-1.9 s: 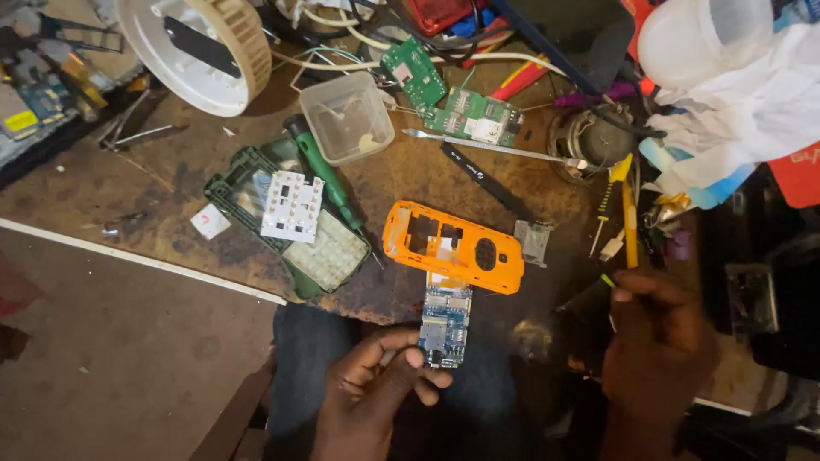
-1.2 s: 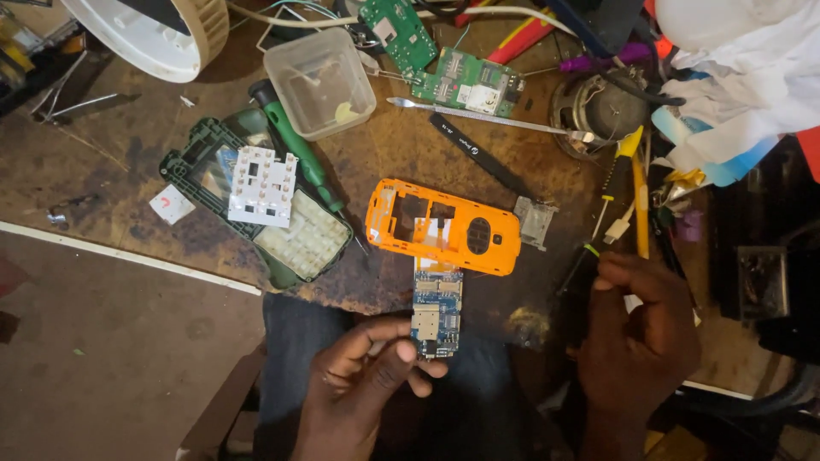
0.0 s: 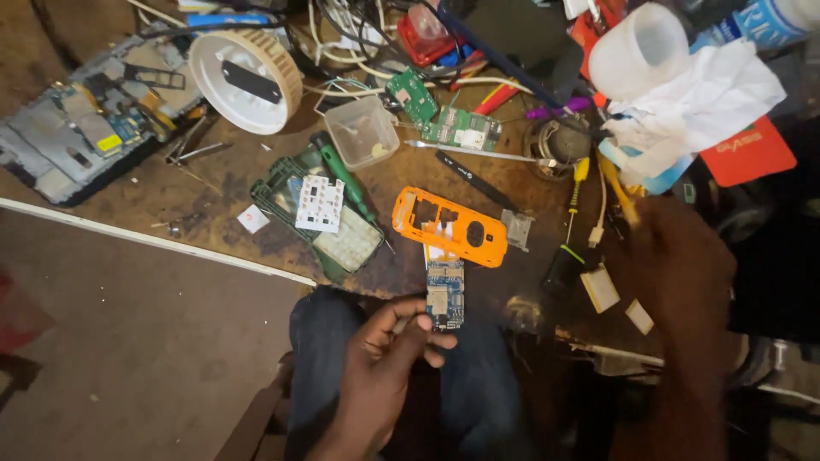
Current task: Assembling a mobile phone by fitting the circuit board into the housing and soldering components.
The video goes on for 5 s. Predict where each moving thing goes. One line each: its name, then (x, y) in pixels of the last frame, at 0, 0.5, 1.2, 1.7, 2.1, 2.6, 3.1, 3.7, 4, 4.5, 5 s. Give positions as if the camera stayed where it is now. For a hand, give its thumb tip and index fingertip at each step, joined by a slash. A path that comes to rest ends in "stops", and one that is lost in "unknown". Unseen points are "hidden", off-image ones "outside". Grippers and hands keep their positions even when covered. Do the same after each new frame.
yellow toothbrush: (625, 202) (505, 362) (515, 356) (497, 364) (495, 360) (535, 350) (518, 356) (517, 357) (519, 357) (519, 357) (617, 265)
right hand: (620, 232)/(636, 214) (523, 389)/(522, 375) (527, 383)/(531, 363) (507, 388)/(515, 373) (505, 382)/(506, 366) (542, 369)/(546, 356) (526, 374)/(533, 359) (524, 377)/(531, 364) (525, 376)/(531, 362) (525, 377)/(530, 363) (631, 298)/(638, 281)

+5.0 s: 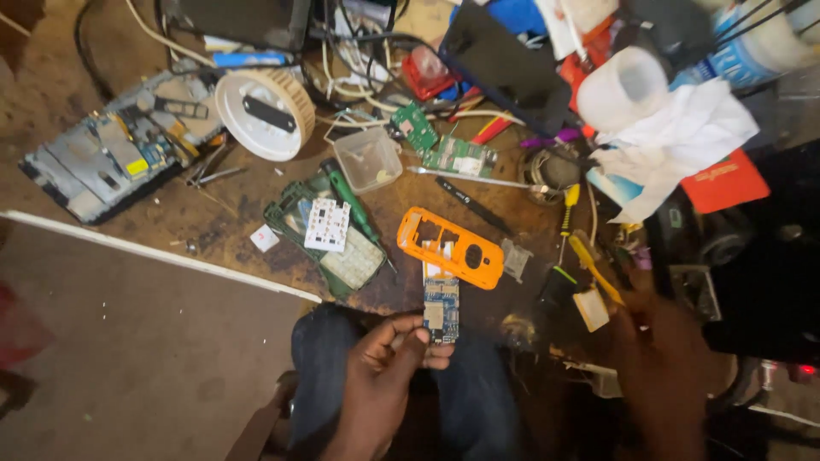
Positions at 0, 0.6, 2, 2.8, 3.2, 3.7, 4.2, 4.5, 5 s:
yellow toothbrush: (607, 286) (575, 283) stops
clear plastic bottle: hidden outside (581, 381) (566, 339) (559, 342) (566, 337) (568, 336) (567, 336) (561, 339)
right hand: (620, 317)/(627, 301) outside (583, 411)/(603, 341) (575, 370)/(563, 310) (589, 369)/(562, 312) (594, 372)/(565, 310) (605, 378)/(565, 312) (596, 374)/(566, 312) (590, 376)/(583, 305)

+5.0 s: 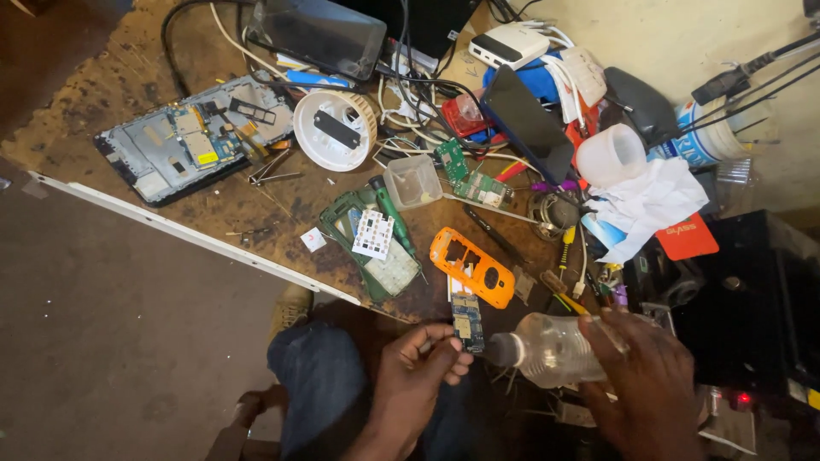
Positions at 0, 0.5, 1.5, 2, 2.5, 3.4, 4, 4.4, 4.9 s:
yellow toothbrush: (573, 303) (573, 303) (573, 303) (579, 307) (506, 391) (519, 370) (510, 375) (516, 371) (516, 367)
clear plastic bottle: (570, 350) (639, 315) (651, 57) stops
right hand: (584, 388)/(587, 323) (601, 357)/(632, 317) (649, 123)/(638, 132) (578, 311)/(578, 305) (495, 404)/(507, 376) (502, 385)/(507, 381) (508, 402)/(500, 387) (507, 393)/(510, 384) (516, 390)/(502, 382)

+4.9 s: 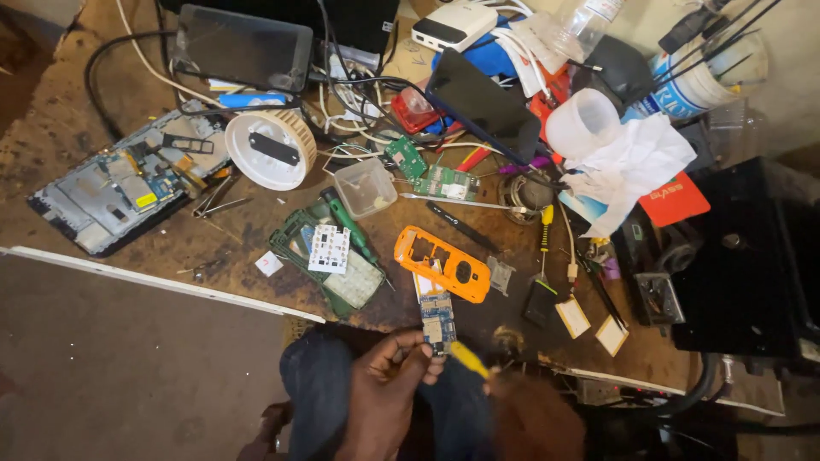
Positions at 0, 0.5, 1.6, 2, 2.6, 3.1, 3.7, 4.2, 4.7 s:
yellow toothbrush: (486, 373) (506, 361) (594, 275) stops
black phone battery with green stripe: (539, 302) (539, 302) (541, 294) (490, 305) (437, 312) stops
right hand: (497, 392)/(485, 383) (507, 378)/(510, 366) (536, 323)/(537, 292) (487, 316)/(488, 279) (444, 306)/(432, 282) (443, 320)/(427, 299) (445, 322)/(423, 311) (451, 319)/(422, 309) (453, 319)/(424, 311)

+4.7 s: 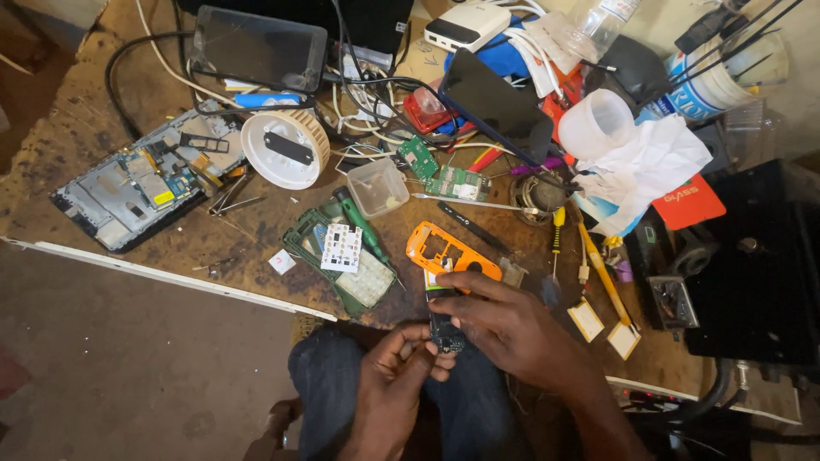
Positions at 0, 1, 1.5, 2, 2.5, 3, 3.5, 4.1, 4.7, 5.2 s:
right hand: (463, 318)/(433, 310) (464, 327)/(449, 328) (449, 353)/(454, 338) (452, 349)/(450, 340) (453, 348)/(450, 338) (453, 345)/(451, 337) (454, 351)/(452, 337) (454, 348)/(452, 336) (454, 349)/(453, 337) (452, 361)/(450, 332)

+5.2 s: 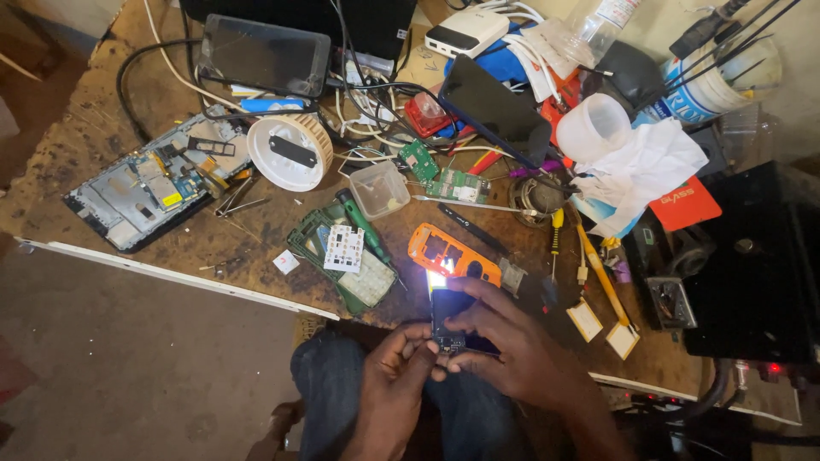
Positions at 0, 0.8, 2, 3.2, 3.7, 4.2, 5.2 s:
blue phone circuit board: (448, 336) (448, 341) (483, 331) (487, 298) stops
orange phone housing: (455, 259) (455, 259) (455, 259) (455, 259) (459, 274) (466, 274) (469, 264)
black phone battery with green stripe: (447, 310) (450, 317) (522, 233) stops
soldering iron: hidden hidden hidden hidden hidden (628, 410) (517, 277)
left hand: (433, 343)/(439, 333) (434, 345)/(442, 335) (478, 383)/(485, 363) unknown
right hand: (453, 359)/(451, 331) (463, 323)/(466, 308) (492, 355)/(490, 318) outside outside (629, 431)/(571, 424) (484, 317)/(506, 296)

